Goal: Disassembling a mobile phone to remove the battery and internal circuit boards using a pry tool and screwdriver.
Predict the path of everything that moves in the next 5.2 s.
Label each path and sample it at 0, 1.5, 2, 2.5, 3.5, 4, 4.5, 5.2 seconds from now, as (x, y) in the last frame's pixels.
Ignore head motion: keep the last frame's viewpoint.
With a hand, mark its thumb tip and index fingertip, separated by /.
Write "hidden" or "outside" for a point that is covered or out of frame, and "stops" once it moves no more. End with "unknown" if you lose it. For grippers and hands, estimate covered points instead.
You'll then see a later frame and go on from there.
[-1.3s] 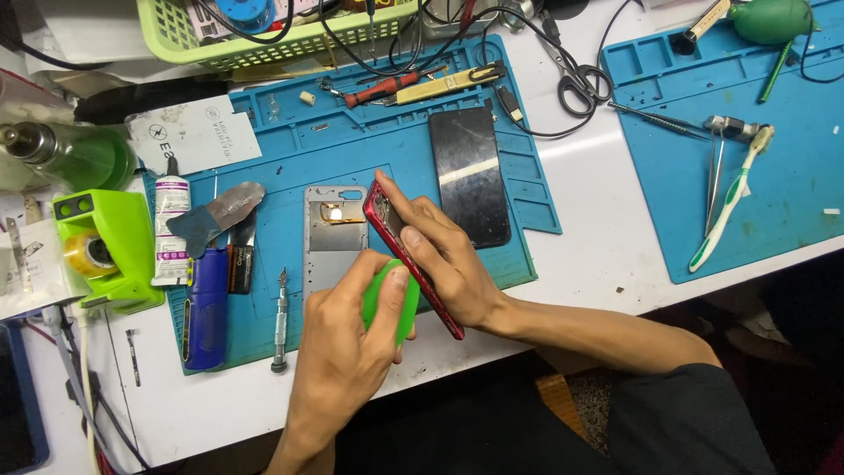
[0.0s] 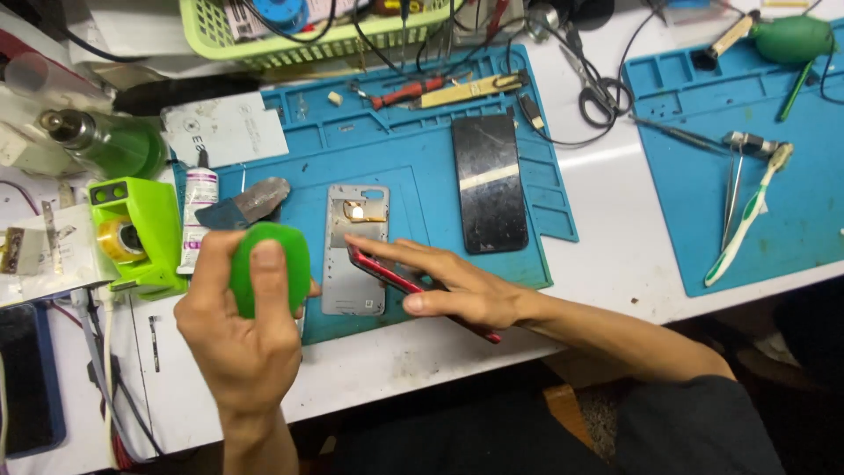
green plastic pry pick: (269, 269) (334, 242) (321, 267) (335, 244) (407, 292) (408, 282) (291, 257) (291, 203)
phone body with black screen: (425, 290) (435, 282) (434, 292) (423, 267) (468, 216) (469, 215) (465, 207) (461, 230)
red phone frame: (422, 296) (439, 279) (436, 289) (426, 264) (465, 215) (466, 215) (444, 209) (441, 231)
left hand: (268, 243)/(278, 255) (342, 249)/(325, 258) (345, 253)/(345, 261) (330, 219)/(350, 235) (414, 286)/(412, 288) (418, 277)/(416, 274) (301, 243)/(287, 227) (458, 286)/(445, 226)
right hand: (406, 301)/(351, 239) (459, 316)/(363, 248) (458, 329)/(366, 273) (412, 244)/(383, 261) (489, 169)/(497, 211) (499, 170)/(464, 168) (466, 170)/(449, 179) (461, 211)/(430, 192)

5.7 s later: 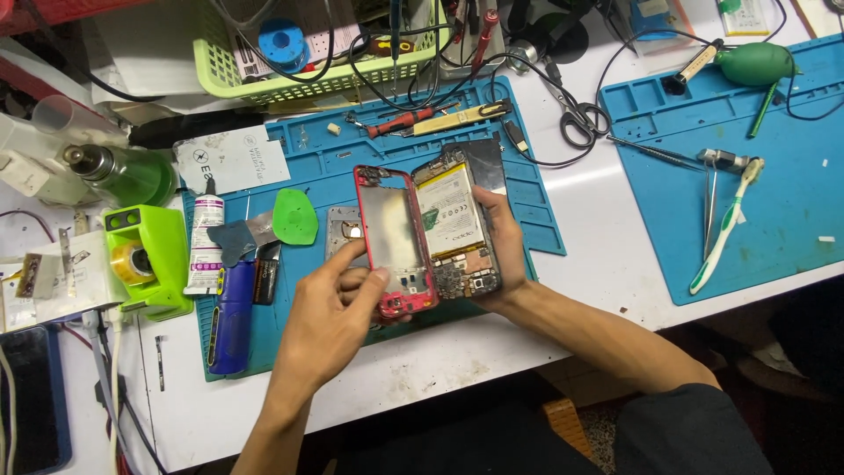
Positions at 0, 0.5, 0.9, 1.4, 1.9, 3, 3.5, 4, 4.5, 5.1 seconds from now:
phone body with black screen: (456, 224) (428, 223) (420, 215) (410, 250) (392, 233) (387, 252) (390, 253) (383, 249) (393, 232) (447, 176)
red phone frame: (394, 243) (306, 198) (291, 183) (296, 169) stops
white phone battery: (451, 211) (422, 207) (404, 217) (414, 273) (395, 253) (398, 269) (391, 270) (389, 266) (343, 226) (416, 274)
phone circuit board: (466, 274) (440, 272) (467, 213) (406, 204) (384, 183) (380, 192) (375, 198) (370, 193) (380, 181) (439, 125)
left hand: (386, 271)/(393, 245) (261, 216)/(273, 203) (249, 148)/(265, 143) (380, 249)/(376, 210) (381, 227)/(384, 190) (388, 226)/(391, 223) (380, 229)/(378, 232) (375, 229)/(375, 227) (299, 171)/(294, 163) (410, 224)/(427, 219)
right hand: (473, 188)/(426, 191) (413, 263)/(414, 214) (435, 243)/(426, 158) (412, 235)/(416, 189) (404, 243)/(394, 205) (396, 268)/(378, 218) (400, 257)/(379, 226) (400, 238)/(377, 217) (415, 222)/(399, 207) (467, 179)/(457, 149)

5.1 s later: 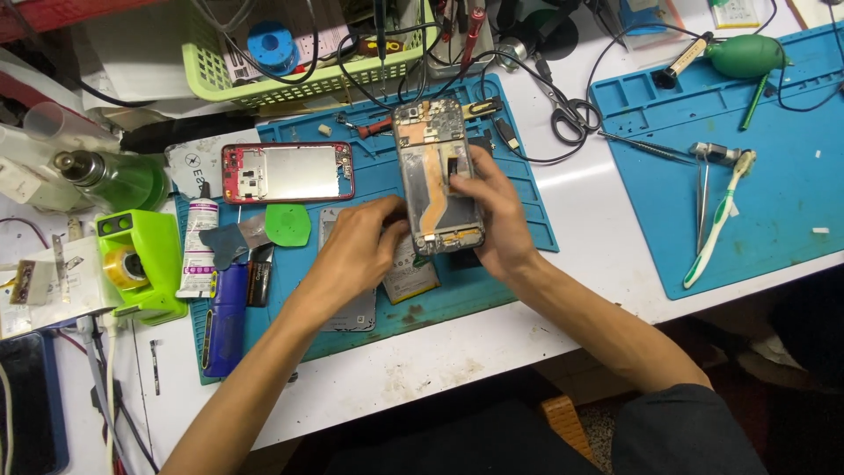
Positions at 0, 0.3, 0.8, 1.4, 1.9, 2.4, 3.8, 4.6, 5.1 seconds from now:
phone body with black screen: (438, 175) (412, 200) (391, 240) (391, 245) (384, 243) (380, 248) (385, 269) (442, 169) (400, 205)
phone circuit board: (429, 124) (394, 146) (370, 194) (374, 195) (362, 189) (360, 191) (352, 206) (351, 139) (368, 155)
left hand: (402, 224)/(419, 219) (365, 210)/(391, 194) (380, 215)/(365, 159) (379, 206)/(375, 165) (341, 209)/(351, 192) (354, 225)/(375, 205) (321, 247)/(366, 219) (359, 165)/(342, 129) (356, 172)/(363, 101)
right hand: (457, 177)/(447, 148) (422, 209)/(419, 167) (393, 264)/(381, 212) (396, 258)/(399, 171) (393, 257)/(386, 188) (392, 271)/(381, 197) (389, 282)/(371, 213) (451, 192)/(471, 119) (421, 220)/(412, 162)

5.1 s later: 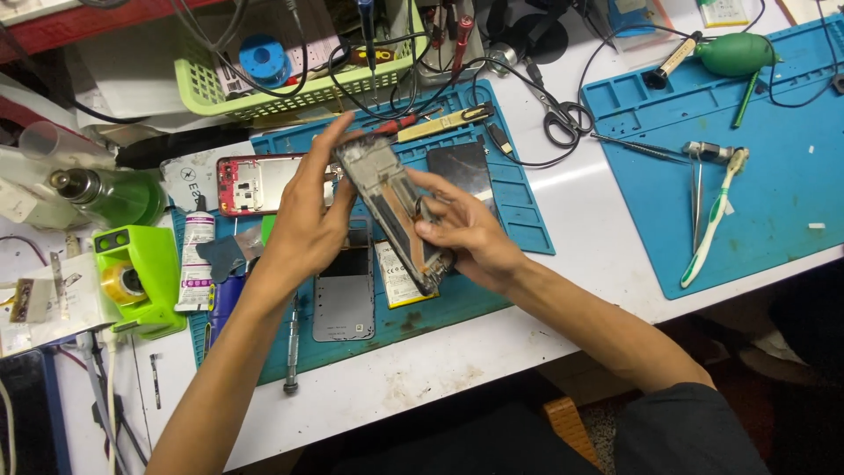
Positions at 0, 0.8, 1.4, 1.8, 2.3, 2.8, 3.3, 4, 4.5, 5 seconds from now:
phone body with black screen: (393, 214) (368, 257) (379, 241) (382, 240) (385, 242) (388, 246) stops
phone circuit board: (348, 165) (360, 193) stops
thin blue-gray pry card: (229, 252) (229, 252) (229, 252) (186, 217) (321, 277) (325, 293) (322, 293) (331, 291) (334, 289) (328, 294)
left hand: (348, 183)/(353, 113) (260, 181)/(279, 168) (253, 263)/(234, 222) (194, 226)/(186, 225) (337, 244)/(344, 240) (346, 260)/(354, 263) (336, 260)/(347, 265) (337, 260)/(346, 265) (338, 259)/(348, 265) (345, 260)/(356, 268)
right hand: (414, 229)/(404, 170) (385, 285)/(364, 248) (392, 266)/(372, 230) (391, 271)/(376, 228) (385, 257)/(379, 234) (384, 261)/(380, 244) (383, 257)/(382, 240) (387, 263)/(379, 238) (385, 265)/(380, 241) (388, 265)/(386, 245)

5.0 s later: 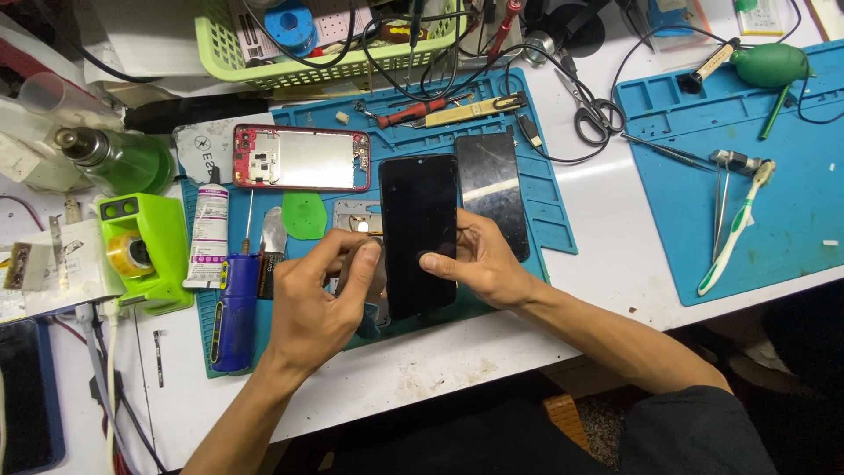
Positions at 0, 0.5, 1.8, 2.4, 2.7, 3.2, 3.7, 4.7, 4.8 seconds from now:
phone body with black screen: (419, 236) (420, 238) (411, 255) (429, 232) (433, 228) (434, 218) (436, 220) (447, 243) (447, 244)
thin blue-gray pry card: (376, 282) (371, 279) (342, 271) (339, 264) (345, 265) (370, 289) (370, 312) (370, 301) (366, 305)
left hand: (380, 247)/(391, 256) (367, 245)/(383, 253) (343, 240)/(353, 244) (312, 229)/(381, 196) (349, 237)/(373, 196) (376, 261)/(378, 273) (387, 271)/(384, 277) (377, 263)/(388, 270) (375, 269)/(380, 277)
right hand: (418, 255)/(416, 233) (417, 260)/(418, 244) (410, 279)/(407, 257) (435, 255)/(419, 225) (438, 251)/(423, 221) (436, 244)/(445, 232) (442, 244)/(437, 226) (446, 270)/(430, 227) (448, 272)/(430, 227)

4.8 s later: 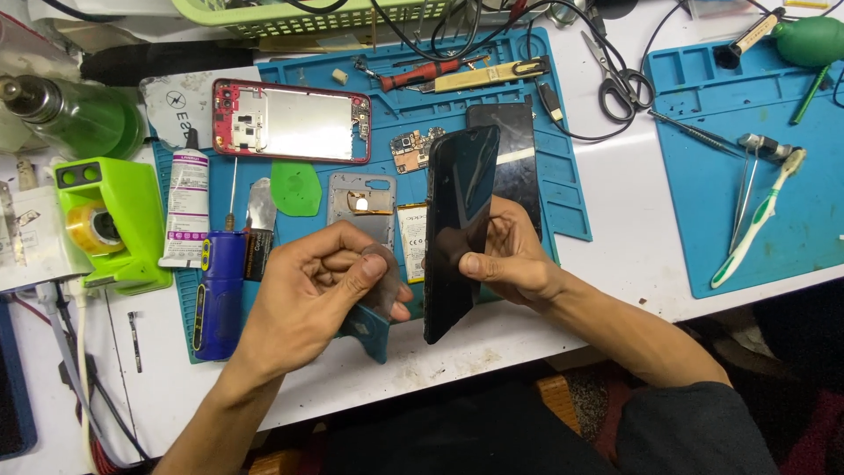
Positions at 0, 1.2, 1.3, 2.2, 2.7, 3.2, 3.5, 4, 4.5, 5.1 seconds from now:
phone body with black screen: (460, 231) (437, 221) (436, 221) (430, 217) (424, 229) (403, 255) (404, 253) (406, 259) (399, 278) (411, 292)
thin blue-gray pry card: (373, 303) (376, 328) (376, 326) (367, 321) (364, 307) (336, 275) (330, 268) (343, 271) hidden hidden
left hand: (384, 264)/(389, 271) (395, 284)/(393, 299) (395, 285)/(394, 294) (390, 275)/(388, 287) (380, 263)/(379, 275) (343, 232)/(343, 241) (336, 236)/(339, 236) (335, 266)/(337, 272) (311, 290)/(332, 309) (335, 284)/(359, 291)
right hand: (461, 262)/(441, 210) (441, 252)/(441, 230) (439, 251)/(435, 224) (431, 248)/(424, 221) (426, 262)/(422, 243) (411, 290)/(403, 259) (411, 287)/(414, 269) (415, 281)/(407, 267) (408, 293)/(397, 275) (387, 324)/(423, 267)

